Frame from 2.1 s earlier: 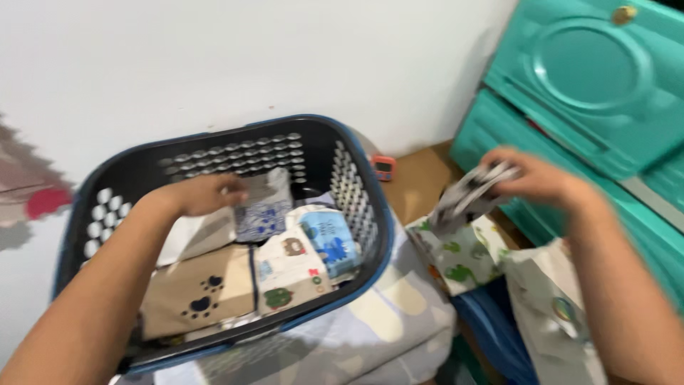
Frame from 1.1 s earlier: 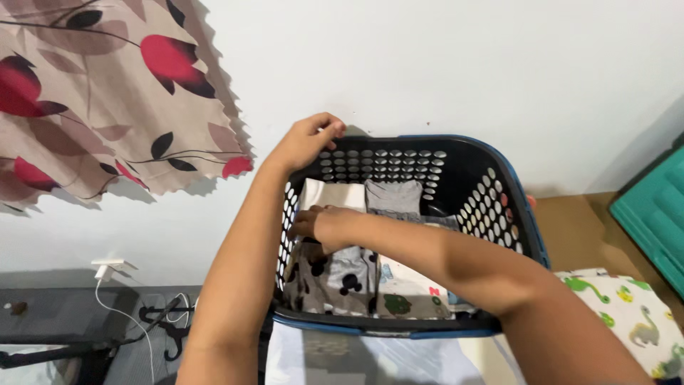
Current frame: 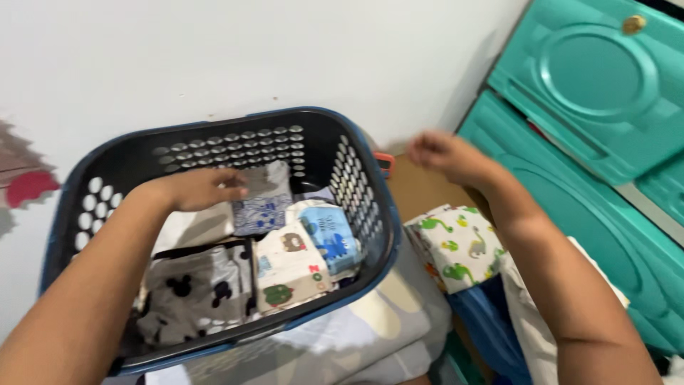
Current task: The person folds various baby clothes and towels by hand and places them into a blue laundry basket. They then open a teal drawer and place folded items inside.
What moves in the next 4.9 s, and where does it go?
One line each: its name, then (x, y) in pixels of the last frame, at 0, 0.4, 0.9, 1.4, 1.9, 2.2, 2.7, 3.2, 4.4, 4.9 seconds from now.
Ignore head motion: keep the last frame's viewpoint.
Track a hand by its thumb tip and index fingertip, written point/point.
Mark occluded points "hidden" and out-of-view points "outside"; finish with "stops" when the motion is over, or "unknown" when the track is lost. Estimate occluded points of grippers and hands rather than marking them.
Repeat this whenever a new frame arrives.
green dinosaur-print baby garment: (457, 246) (457, 246) (476, 258) (463, 190) (310, 156) (209, 244) (209, 293) stops
left hand: (243, 194)/(241, 182) (248, 208)/(244, 198) (249, 206)/(243, 194) (248, 199)/(245, 186) (234, 170)/(237, 164) (187, 139)/(190, 137) (186, 142)/(192, 137) (200, 154)/(202, 147) (235, 193)/(233, 182) (239, 199)/(235, 186)
right hand: (411, 156)/(407, 155) (443, 251)/(429, 219) (467, 245)/(453, 232) (487, 173)/(478, 159) (342, 138)/(344, 117) (225, 192)/(201, 183) (197, 270)/(167, 240) (206, 348)/(150, 331) (431, 181)/(423, 168) (452, 274)/(429, 229)

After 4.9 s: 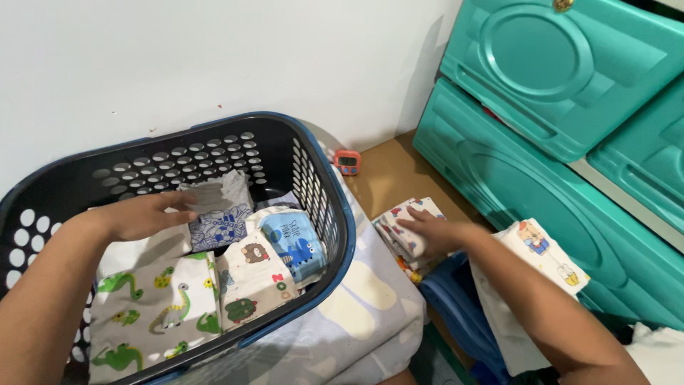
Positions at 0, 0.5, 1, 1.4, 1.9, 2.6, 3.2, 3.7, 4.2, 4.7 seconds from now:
white garment with red and blue print: (415, 230) (416, 229) (411, 114) (213, 191) (248, 230) (264, 280) stops
white garment with blue paw prints: hidden hidden (399, 240) (399, 240) (399, 240) (399, 240) (399, 240) (405, 235) (420, 195) (279, 165)
left hand: (193, 216)/(190, 202) (193, 216)/(190, 203) (198, 166)/(222, 178) (216, 180)/(224, 163) (228, 198)/(239, 204) (208, 209)/(202, 195) (211, 216)/(206, 200) (214, 220)/(208, 204) (219, 217)/(214, 201) (213, 190)/(217, 185)
right hand: (422, 263)/(396, 221) (425, 230)/(420, 226) (440, 100)/(432, 91) (242, 232)/(219, 212) (255, 221)/(245, 207) (262, 257)/(255, 245) (372, 138)/(373, 147) (428, 256)/(401, 227) (431, 182)/(426, 171) (312, 125)/(290, 115)

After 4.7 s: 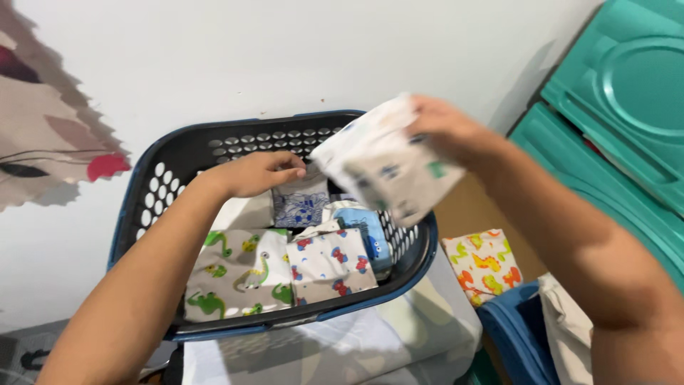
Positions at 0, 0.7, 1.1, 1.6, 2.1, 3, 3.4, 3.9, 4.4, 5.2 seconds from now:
white garment with blue paw prints: (387, 160) (331, 252) (322, 261) stops
orange and yellow dinosaur-print garment: (482, 265) (482, 265) (482, 265) (482, 265) (482, 265) (516, 172) (310, 165) (241, 280) (227, 274) (227, 274)
left hand: (301, 173)/(301, 171) (295, 187)/(292, 175) (311, 251)/(320, 232) (303, 249)/(314, 214) (297, 243)/(301, 223) (298, 221)/(299, 200) (211, 102)/(213, 94) (210, 115)/(213, 110) (219, 120)/(222, 115) (275, 174)/(280, 163)
right hand: (407, 132)/(387, 119) (353, 283)/(344, 290) (330, 297)/(320, 303) (335, 256)/(318, 259) (473, 255)/(477, 242) (529, 169)/(516, 145) (355, 153)/(338, 116) (227, 265)/(220, 247) (204, 248)/(187, 230) (466, 188)/(461, 178)

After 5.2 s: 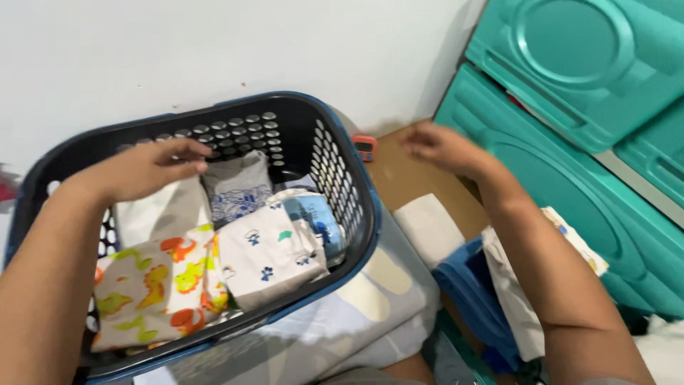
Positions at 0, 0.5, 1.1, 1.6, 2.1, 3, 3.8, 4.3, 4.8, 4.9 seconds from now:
small white folded cloth: (430, 229) (421, 229) (314, 81) (292, 179) (296, 189) (301, 179) stops
cream garment with balloon and bear print: (540, 257) (540, 257) (540, 257) (540, 257) (540, 257) (540, 257) (535, 274) (537, 161) (144, 234) (129, 260)
left hand: (202, 171)/(207, 158) (220, 199)/(218, 182) (223, 197)/(218, 178) (221, 194)/(218, 175) (219, 198)/(218, 179) (227, 198)/(226, 184) (325, 214)/(327, 204) (270, 181)/(272, 168) (96, 126)/(103, 127) (101, 126)/(112, 128)
right hand: (407, 153)/(402, 144) (419, 229)/(426, 214) (344, 78)/(342, 33) (305, 164)/(304, 158) (294, 180)/(282, 172) (324, 151)/(316, 149) (510, 256)/(494, 231) (506, 134)/(497, 120) (155, 193)/(146, 176) (121, 225)/(115, 210)

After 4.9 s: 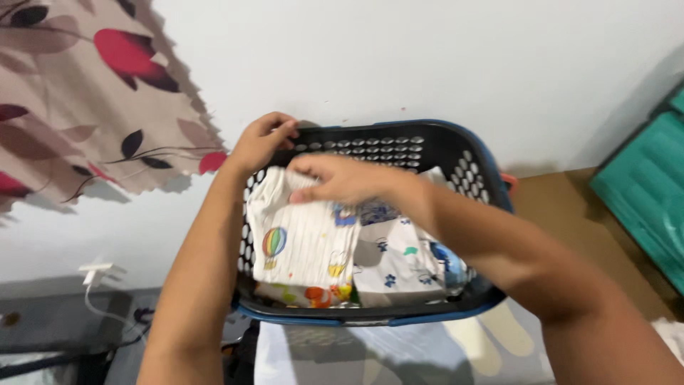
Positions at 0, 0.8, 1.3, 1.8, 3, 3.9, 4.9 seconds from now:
cream garment with balloon and bear print: (302, 230) (287, 267) (302, 260) stops
pinkish-white garment with blue cartoon: outside outside outside outside (390, 265) (374, 265) (423, 276)
left hand: (290, 124)/(295, 126) (324, 165)/(323, 166) (341, 180)/(345, 176) (405, 213)/(409, 200) (363, 169)/(364, 161) (376, 209)/(378, 200) (380, 216)/(381, 206)
right hand: (292, 202)/(288, 189) (303, 283)/(275, 268) (472, 189)/(461, 178) outside/(650, 323) (404, 253)/(402, 230) (369, 301)/(350, 284) (679, 376)/(656, 325)

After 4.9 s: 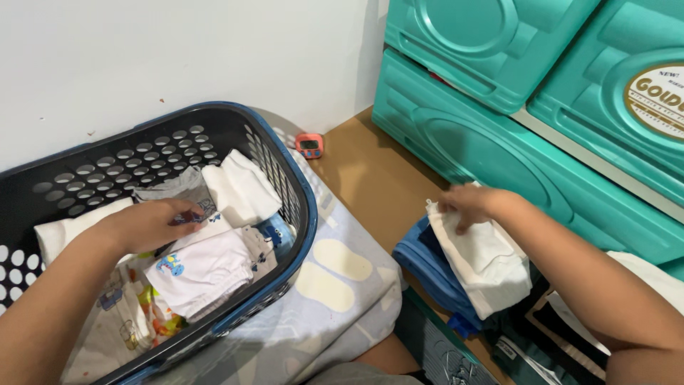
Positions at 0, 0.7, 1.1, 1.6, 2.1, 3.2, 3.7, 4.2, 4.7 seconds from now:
plain cream folded garment: (476, 241) (475, 241) (394, 161) (165, 238) (193, 278) (213, 273) stops
white folded towel: (495, 291) (495, 291) (495, 291) (495, 291) (495, 291) (495, 291) (487, 251) (412, 109) (90, 98)
left hand: (199, 228)/(200, 217) (199, 228)/(199, 216) (189, 219)/(191, 206) (95, 179)/(99, 164) (141, 181)/(142, 169) (204, 236)/(201, 220) (201, 237)/(202, 220) (218, 205)/(220, 197) (67, 126)/(97, 109)
right hand: (462, 235)/(442, 208) (455, 238)/(435, 222) (420, 123)/(417, 117) (195, 164)/(190, 151) (202, 319)/(160, 316) (410, 194)/(402, 181) (451, 218)/(445, 202) (429, 64)/(430, 50) outside

